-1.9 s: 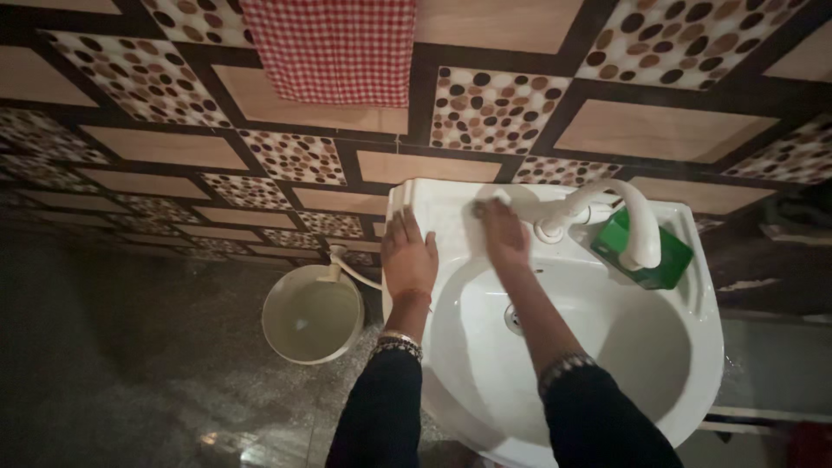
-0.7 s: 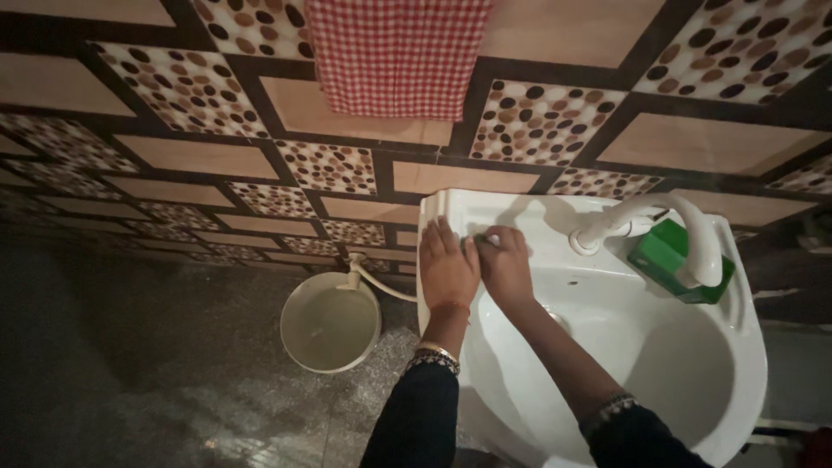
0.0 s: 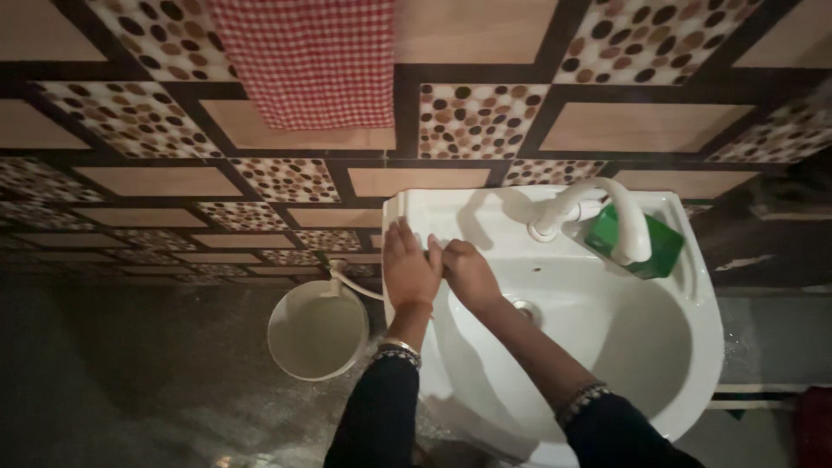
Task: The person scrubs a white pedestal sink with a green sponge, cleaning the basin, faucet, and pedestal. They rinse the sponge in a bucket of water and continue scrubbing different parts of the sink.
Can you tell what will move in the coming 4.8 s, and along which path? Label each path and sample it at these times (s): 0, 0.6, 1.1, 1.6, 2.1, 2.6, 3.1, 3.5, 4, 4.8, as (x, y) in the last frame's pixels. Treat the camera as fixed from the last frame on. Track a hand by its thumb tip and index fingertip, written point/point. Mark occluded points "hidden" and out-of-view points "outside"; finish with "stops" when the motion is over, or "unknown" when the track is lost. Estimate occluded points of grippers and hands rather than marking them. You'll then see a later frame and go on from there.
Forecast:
green scrub sponge: (442, 229) (471, 219) (515, 241) (448, 254) (432, 310) (414, 319) (434, 351) (477, 400) (556, 380) (684, 348)
left hand: (430, 237)/(400, 218) (438, 240)/(404, 219) (436, 244)/(409, 217) (434, 248)/(411, 227) (435, 322)/(407, 295) (394, 342)/(403, 331) (417, 335)/(417, 304) (470, 369)/(472, 359) (609, 424)/(569, 418) (663, 439)/(649, 391)
right hand: (442, 267)/(436, 259) (470, 241)/(465, 226) (492, 266)/(517, 240) (437, 276)/(438, 257) (431, 346)/(436, 301) (415, 348)/(411, 317) (435, 368)/(453, 333) (464, 402)/(479, 373) (659, 396)/(656, 373) (672, 356)/(704, 323)

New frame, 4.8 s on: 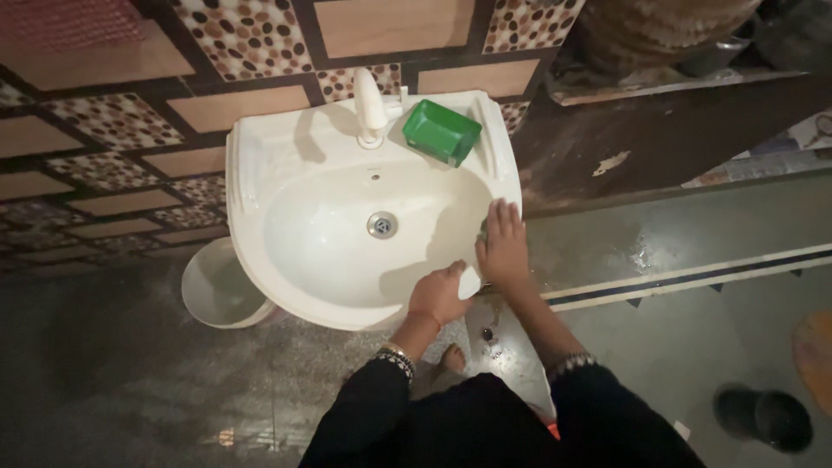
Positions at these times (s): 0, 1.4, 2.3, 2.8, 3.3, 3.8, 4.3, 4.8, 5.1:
left hand: (467, 297)/(460, 265) (331, 270)/(323, 251) (290, 250)/(239, 222) (291, 236)/(229, 213) (297, 220)/(231, 208) (299, 224)/(231, 212) (296, 216)/(226, 203) stops
right hand: (478, 236)/(496, 204) (384, 295)/(385, 285) (373, 285)/(374, 266) (403, 250)/(411, 219) (324, 268)/(313, 239) (415, 204)/(392, 197) (361, 302)/(363, 293) (457, 250)/(461, 223) (389, 246)/(404, 217)

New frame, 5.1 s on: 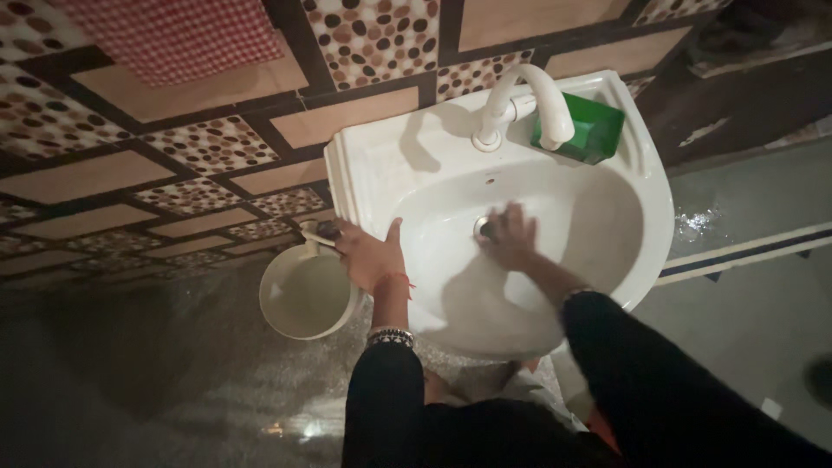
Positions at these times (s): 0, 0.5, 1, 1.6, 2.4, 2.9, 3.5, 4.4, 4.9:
green scrub sponge: hidden hidden hidden hidden hidden hidden hidden (582, 144) (544, 125)
green plastic soap dish: (578, 127) (578, 127) (578, 127) (578, 127) (578, 127) (571, 124) (512, 192) (414, 143) (413, 140)
left hand: (401, 223)/(331, 222) (403, 219)/(332, 220) (393, 211)/(325, 200) (522, 290)/(478, 273) (627, 219)/(611, 212) (556, 144)/(553, 160) (500, 214)/(506, 218) (422, 164)/(434, 166) (506, 158)/(469, 135)
right hand: (482, 242)/(497, 208) (486, 305)/(473, 279) (602, 250)/(610, 240) (622, 216)/(649, 180) (605, 95)/(612, 91) (588, 88)/(602, 90) (595, 141)/(611, 102) (583, 151)/(601, 117) (539, 135)/(551, 119)

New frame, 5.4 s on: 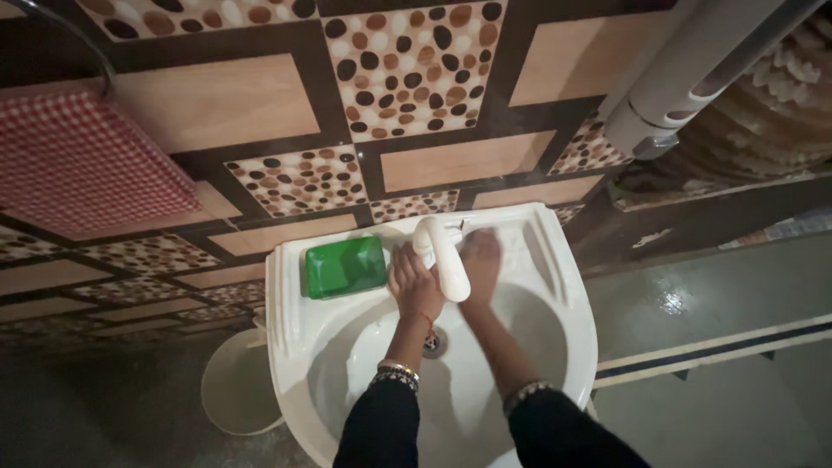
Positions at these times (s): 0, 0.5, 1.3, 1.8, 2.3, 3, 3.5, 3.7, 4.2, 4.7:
green scrub sponge: hidden hidden hidden (492, 246) (502, 251) (521, 210) hidden hidden hidden (539, 218)
left hand: (440, 265)/(408, 243) (438, 266)/(408, 244) (433, 266)/(404, 242) (428, 269)/(406, 241) (434, 274)/(407, 246) (439, 272)/(409, 246) (437, 270)/(409, 245) (438, 275)/(407, 246) (442, 284)/(408, 245) (437, 275)/(409, 240)
right hand: (459, 250)/(475, 234) (505, 253)/(502, 236) (495, 247)/(497, 230) (494, 259)/(508, 231) (495, 262)/(518, 238) (517, 234)/(515, 210) (467, 252)/(459, 233) (448, 269)/(446, 240) (451, 258)/(439, 233) (538, 239)/(557, 212)

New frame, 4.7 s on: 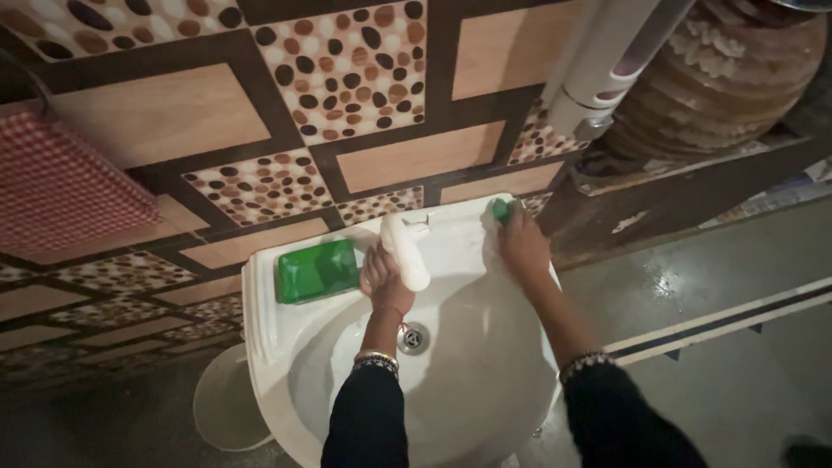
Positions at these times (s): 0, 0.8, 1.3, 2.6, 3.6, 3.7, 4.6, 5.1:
green scrub sponge: (501, 209) (509, 198) (492, 248) (503, 294) (499, 333) (500, 330) outside hidden
green plastic soap dish: (317, 270) (317, 270) (317, 270) (317, 270) (364, 294) (374, 306) outside outside
left hand: (411, 274)/(380, 242) (412, 276)/(382, 247) (413, 274)/(380, 245) (412, 286)/(402, 263) (352, 299)/(360, 290) (360, 313)/(363, 303) (498, 458)/(503, 452) (504, 455)/(493, 449)
right hand: (501, 230)/(516, 202) (505, 208)/(517, 201) (488, 273)/(503, 237) (522, 312)/(514, 288) (509, 347)/(509, 330) (510, 345)/(511, 327) outside outside

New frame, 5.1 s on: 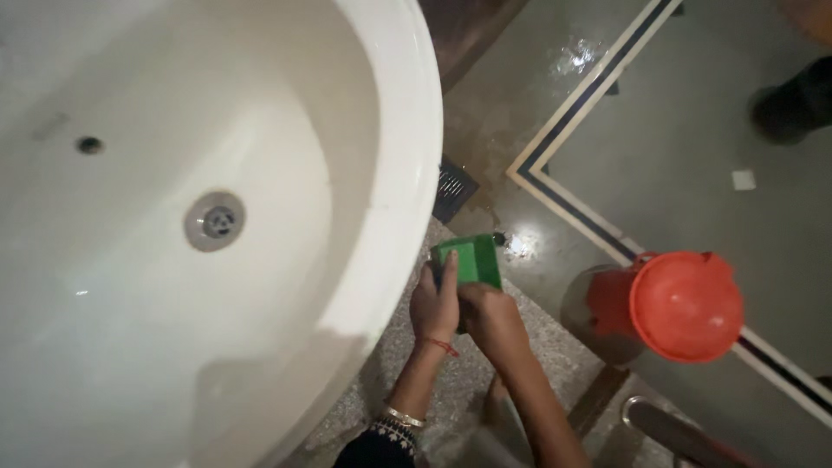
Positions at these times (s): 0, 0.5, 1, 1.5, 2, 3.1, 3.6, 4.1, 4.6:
green scrub sponge: hidden hidden hidden (389, 212) (361, 253) (169, 132) (164, 111) (198, 144) (226, 172)
green plastic soap dish: (469, 266) (472, 253) (429, 218) (394, 264) (361, 296) (267, 293) (286, 294) (344, 280) (376, 298)
left hand: (451, 255)/(444, 260) (458, 237)/(445, 243) (428, 193)/(406, 191) (385, 238)/(377, 217) (344, 264)/(363, 224) (259, 244)/(288, 248) (282, 248)/(292, 249) (333, 251)/(336, 261) (375, 279)/(382, 284)
right hand: (464, 307)/(458, 298) (451, 286)/(454, 274) (415, 224)/(407, 214) (392, 227)/(389, 219) (365, 264)/(356, 253) (180, 184)/(171, 127) (194, 152)/(178, 91) (191, 153)/(214, 81) (249, 184)/(215, 177)

